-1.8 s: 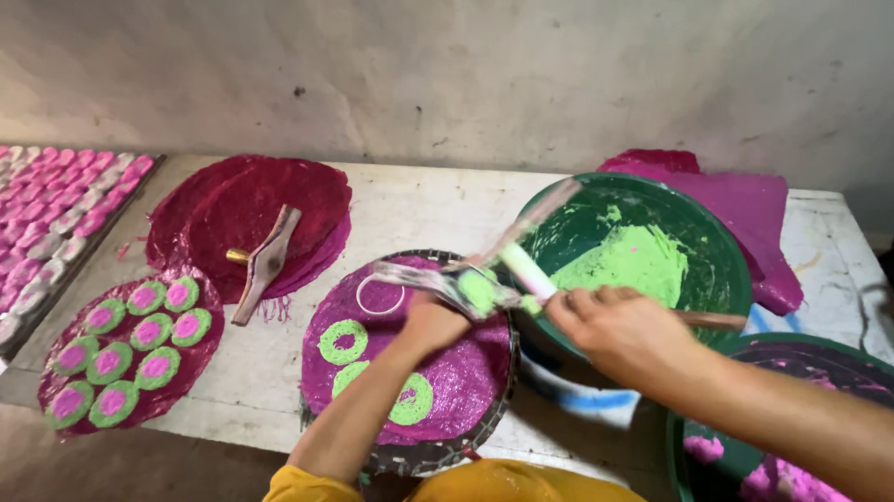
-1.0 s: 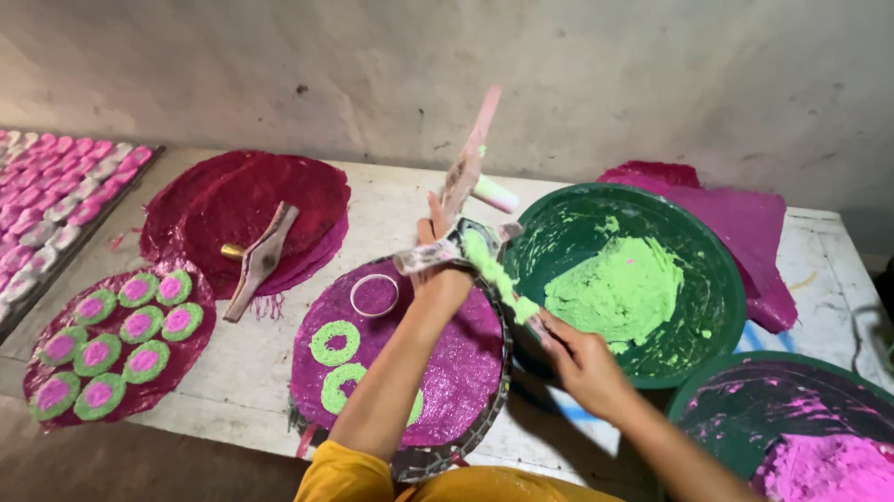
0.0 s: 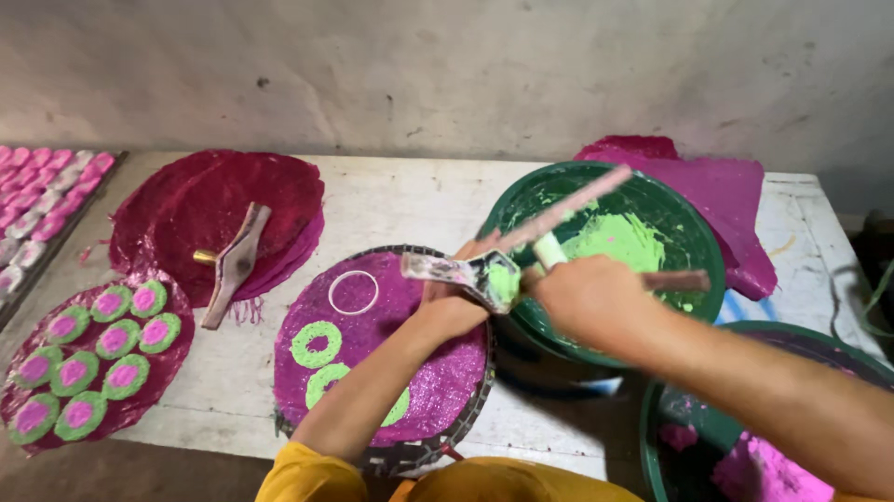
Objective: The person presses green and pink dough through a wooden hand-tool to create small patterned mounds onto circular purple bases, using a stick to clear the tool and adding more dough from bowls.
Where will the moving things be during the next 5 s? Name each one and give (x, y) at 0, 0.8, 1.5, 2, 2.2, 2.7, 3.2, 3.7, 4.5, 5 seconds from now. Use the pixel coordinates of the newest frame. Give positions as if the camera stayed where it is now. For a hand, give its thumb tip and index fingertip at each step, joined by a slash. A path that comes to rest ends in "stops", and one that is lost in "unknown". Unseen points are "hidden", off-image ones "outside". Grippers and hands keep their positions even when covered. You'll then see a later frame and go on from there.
wooden dough press base with brass barrel: (486, 279) (455, 282) (463, 249) (440, 300) (405, 356) (223, 422) (414, 403) (442, 396) (369, 378) (306, 376)
wooden dough press plunger: (542, 227) (496, 231) (480, 171) (504, 217) (439, 310) (219, 428) (443, 432) (470, 430) (400, 389) (334, 350)
wooden dough stick: (622, 280) (616, 311) (529, 292) (664, 306) stops
thin white ring mould: (353, 291) (353, 291) (353, 291) (353, 291) (353, 291) (353, 291) (353, 291) (353, 291) (322, 382) (308, 381)
round woven tray with purple mat: (384, 351) (384, 351) (384, 351) (384, 351) (384, 351) (384, 351) (409, 350) (409, 350) (334, 336) (334, 336)
left hand: (517, 295)/(490, 234) (485, 287)/(464, 252) (491, 240)/(444, 187) (446, 322)/(456, 324) (402, 389)/(438, 359) (222, 423)/(268, 405) (347, 284)/(345, 265) (324, 377)/(312, 353) (295, 356)/(313, 322) (238, 290)/(255, 293)
right hand: (558, 295)/(559, 289) (597, 324)/(582, 305) (529, 309)/(520, 292) (535, 263)/(578, 204) (439, 303)/(418, 239) (233, 451)/(212, 390) outside/(403, 465) (401, 497)/(435, 435) (378, 458)/(380, 429) (373, 364)/(390, 403)

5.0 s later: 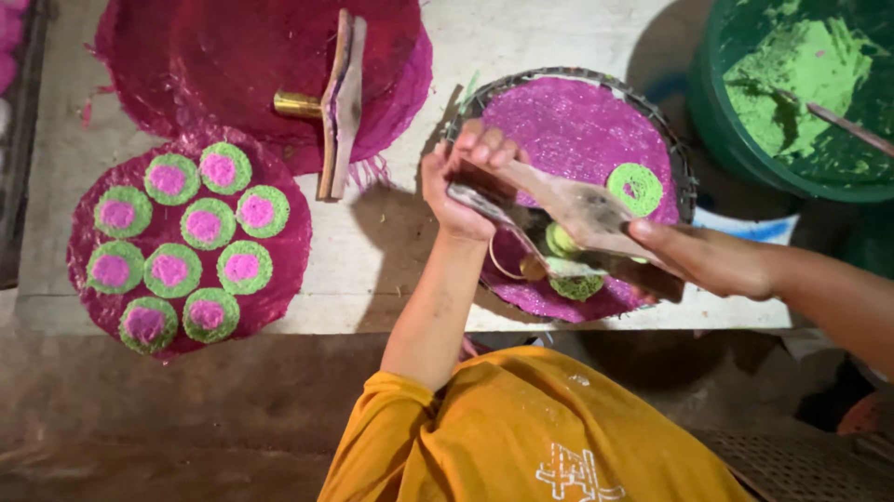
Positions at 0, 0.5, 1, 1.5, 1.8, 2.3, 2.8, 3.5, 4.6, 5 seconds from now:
wooden dough press base with brass barrel: (548, 251) (539, 243) (522, 240) (639, 195) (670, 187) (549, 204) (494, 192) (496, 187) (799, 222) (725, 226)
wooden dough press plunger: (587, 216) (571, 219) (549, 219) (698, 176) (744, 179) (590, 181) (515, 160) (514, 160) (846, 220) (765, 227)
thin white ring mould: (514, 255) (514, 255) (514, 255) (524, 250) (522, 225) (499, 197) (499, 197) (499, 197) (571, 200) (597, 202)
left hand: (435, 149)/(463, 151) (437, 156)/(457, 164) (411, 144)/(438, 156) (526, 290)/(519, 205) (531, 262)/(505, 177) (458, 127)/(504, 90) (379, 99)/(413, 120) (389, 94)/(416, 115) (557, 239)/(577, 150) (665, 265)/(685, 190)
right hand: (636, 228)/(621, 266) (608, 232)/(622, 264) (583, 239)/(596, 280) (740, 235)/(685, 259) (779, 248)/(690, 243) (639, 212)/(620, 263) (547, 169)/(576, 214) (546, 170)/(561, 194) (873, 297)/(760, 272) (791, 311)/(757, 288)

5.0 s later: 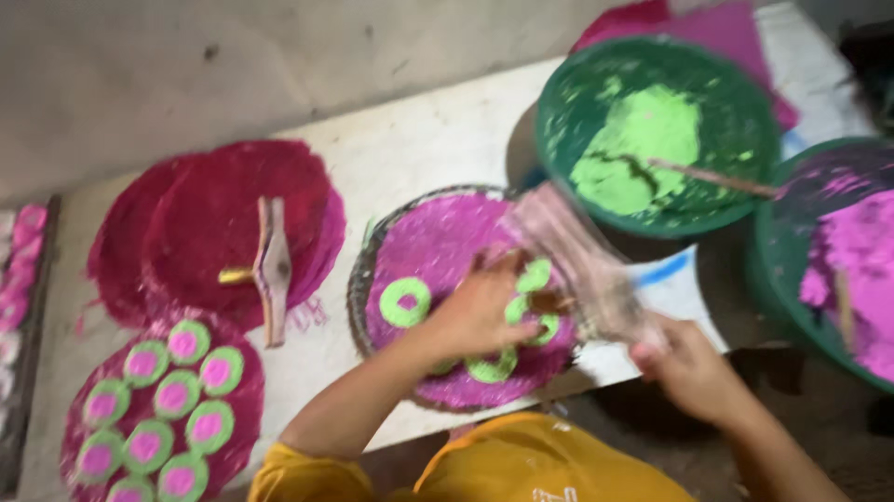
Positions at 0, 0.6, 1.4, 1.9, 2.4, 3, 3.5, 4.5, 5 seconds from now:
wooden dough press base with brass barrel: (570, 286) (671, 363) (603, 203) (552, 159) (569, 153) (539, 145) (487, 258) (360, 276) (367, 260)
wooden dough press plunger: (598, 279) (730, 363) (644, 115) (546, 89) (563, 81) (556, 68) (550, 199) (369, 179) (361, 175)
wooden dough stick: (705, 176) (705, 176) (705, 176) (678, 140) (629, 178) (710, 163) (625, 211) (458, 264) (464, 268)
left hand: (530, 330)/(525, 266) (626, 375)/(647, 369) (619, 220)/(629, 222) (588, 153)/(570, 140) (602, 144)/(573, 122) (575, 128)/(536, 82) (537, 268)/(523, 237) (391, 251)/(350, 213) (392, 247)/(361, 224)
right hand: (634, 346)/(621, 331) (787, 387)/(794, 362) (749, 96)/(767, 40) (703, 136)/(700, 138) (654, 180)/(648, 172) (774, 154)/(738, 166) (596, 262)/(575, 249) (470, 299)/(444, 263) (473, 294)/(457, 263)

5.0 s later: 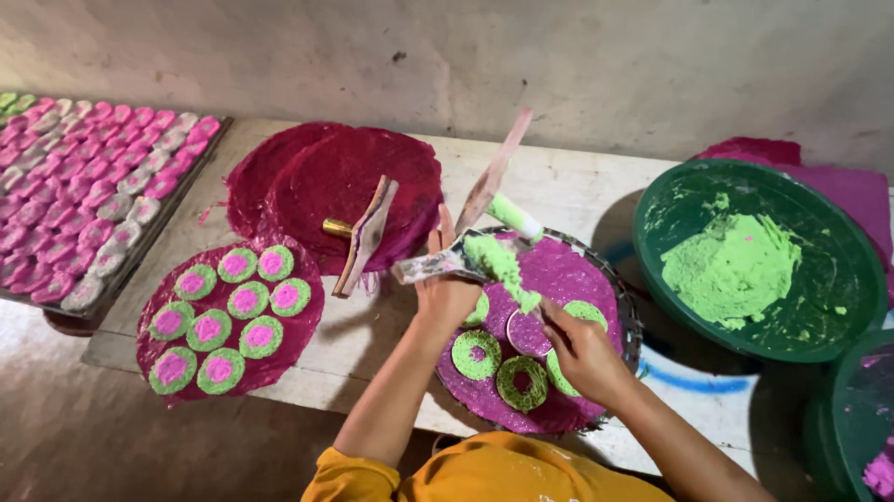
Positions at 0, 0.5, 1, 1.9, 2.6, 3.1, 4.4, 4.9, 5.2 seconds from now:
wooden dough press base with brass barrel: (461, 259) (472, 296) (460, 292) (408, 270) (492, 247) (502, 264) (560, 325) (515, 301) (546, 348)
wooden dough press plunger: (489, 188) (539, 254) (524, 245) (439, 203) (523, 169) (593, 214) (693, 331) (587, 298) (593, 314)
wooden dough stick: (534, 304) (607, 299) (603, 289) (576, 294) (563, 297) (752, 222) (800, 326) stops
left hand: (487, 258)/(470, 228) (512, 308)/(510, 270) (492, 302)/(494, 261) (449, 259)/(433, 227) (514, 245)/(475, 195) (512, 300)/(521, 275) (600, 369)/(595, 337) (551, 317)/(544, 319) (449, 257)/(501, 216)
right hand: (544, 326)/(540, 294) (547, 328)/(549, 313) (535, 312)/(527, 293) (591, 313)/(588, 285) (566, 310)/(563, 285) (749, 236)/(731, 207) (697, 362)/(724, 282) (624, 343)/(575, 292) (651, 353)/(602, 391)

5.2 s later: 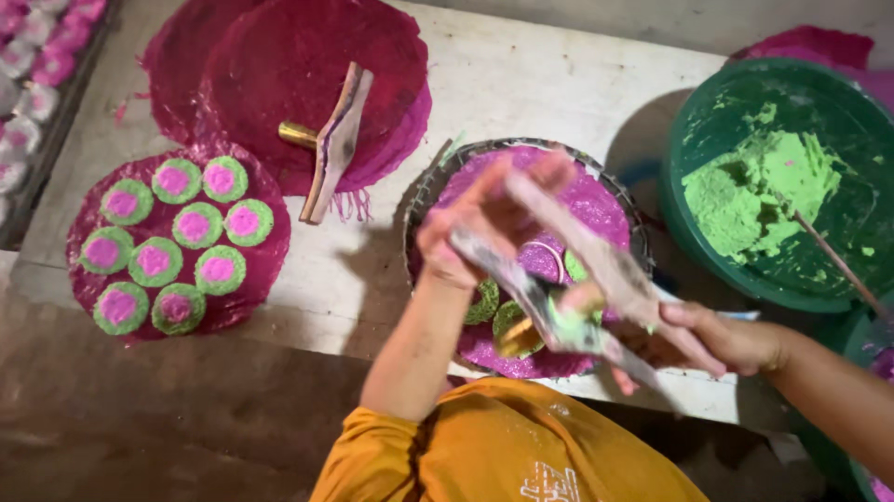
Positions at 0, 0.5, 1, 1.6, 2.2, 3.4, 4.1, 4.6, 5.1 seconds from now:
wooden dough press base with brass barrel: (552, 314) (538, 282) (533, 278) (520, 273) (677, 230) (738, 289) (635, 257) (648, 266) (480, 265)
wooden dough press plunger: (612, 276) (576, 254) (568, 258) (556, 257) (754, 234) (806, 315) (694, 275) (705, 284) (519, 233)
thin white ring mould: (541, 264) (541, 264) (541, 264) (541, 264) (528, 278) (484, 216) (507, 318) (451, 252) (449, 245)
round woven tray with purple mat: (528, 259) (528, 259) (528, 259) (528, 259) (528, 259) (510, 270) (529, 276) stops
left hand: (437, 216)/(508, 157) (447, 192)/(472, 194) (453, 192)/(472, 198) (441, 180)/(467, 188) (536, 293)/(518, 220) (421, 195)/(426, 181) (487, 309)/(466, 286) (429, 244)/(422, 241) (368, 167)/(427, 147)
right hand: (668, 312)/(602, 340) (626, 272)/(629, 313) (602, 273)/(619, 328) (588, 282)/(605, 329) (784, 293)/(683, 286) (801, 376)/(708, 325) (702, 328)/(624, 295) (707, 345)/(635, 296) (559, 245)/(547, 292)

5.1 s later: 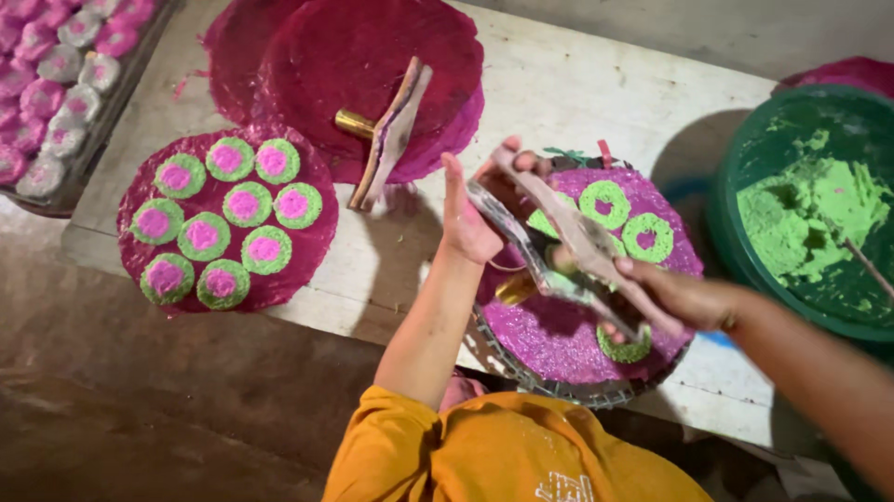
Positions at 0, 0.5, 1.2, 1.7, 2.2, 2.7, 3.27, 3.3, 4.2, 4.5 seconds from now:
wooden dough press base with brass barrel: (545, 272) (505, 236) (503, 232) (626, 210) (725, 264) (650, 283) (548, 272) (547, 272) (601, 259) (566, 324)
wooden dough press plunger: (590, 244) (526, 215) (521, 213) (663, 196) (778, 277) (689, 284) (570, 257) (566, 257) (625, 247) (603, 311)
thin white ring mould: (508, 248) (508, 248) (508, 248) (513, 252) (549, 289) (551, 290) (551, 290) (551, 290) (551, 286) hidden
left hand: (450, 162)/(511, 148) (406, 179)/(435, 172) (424, 157)/(440, 168) (524, 260)/(497, 190) (546, 326)/(544, 247) (600, 266)/(585, 208) (478, 184)/(487, 205) (475, 186)/(483, 207) (559, 243)/(541, 232) (615, 346)/(627, 314)
right hand: (624, 260)/(602, 305) (556, 224)/(586, 276) (553, 225)/(583, 269) (701, 230)/(672, 272) (803, 335)/(706, 322) (728, 318)/(666, 342) (605, 275)/(615, 307) (601, 277)/(611, 308) (666, 281)/(657, 294) (663, 377)/(675, 325)

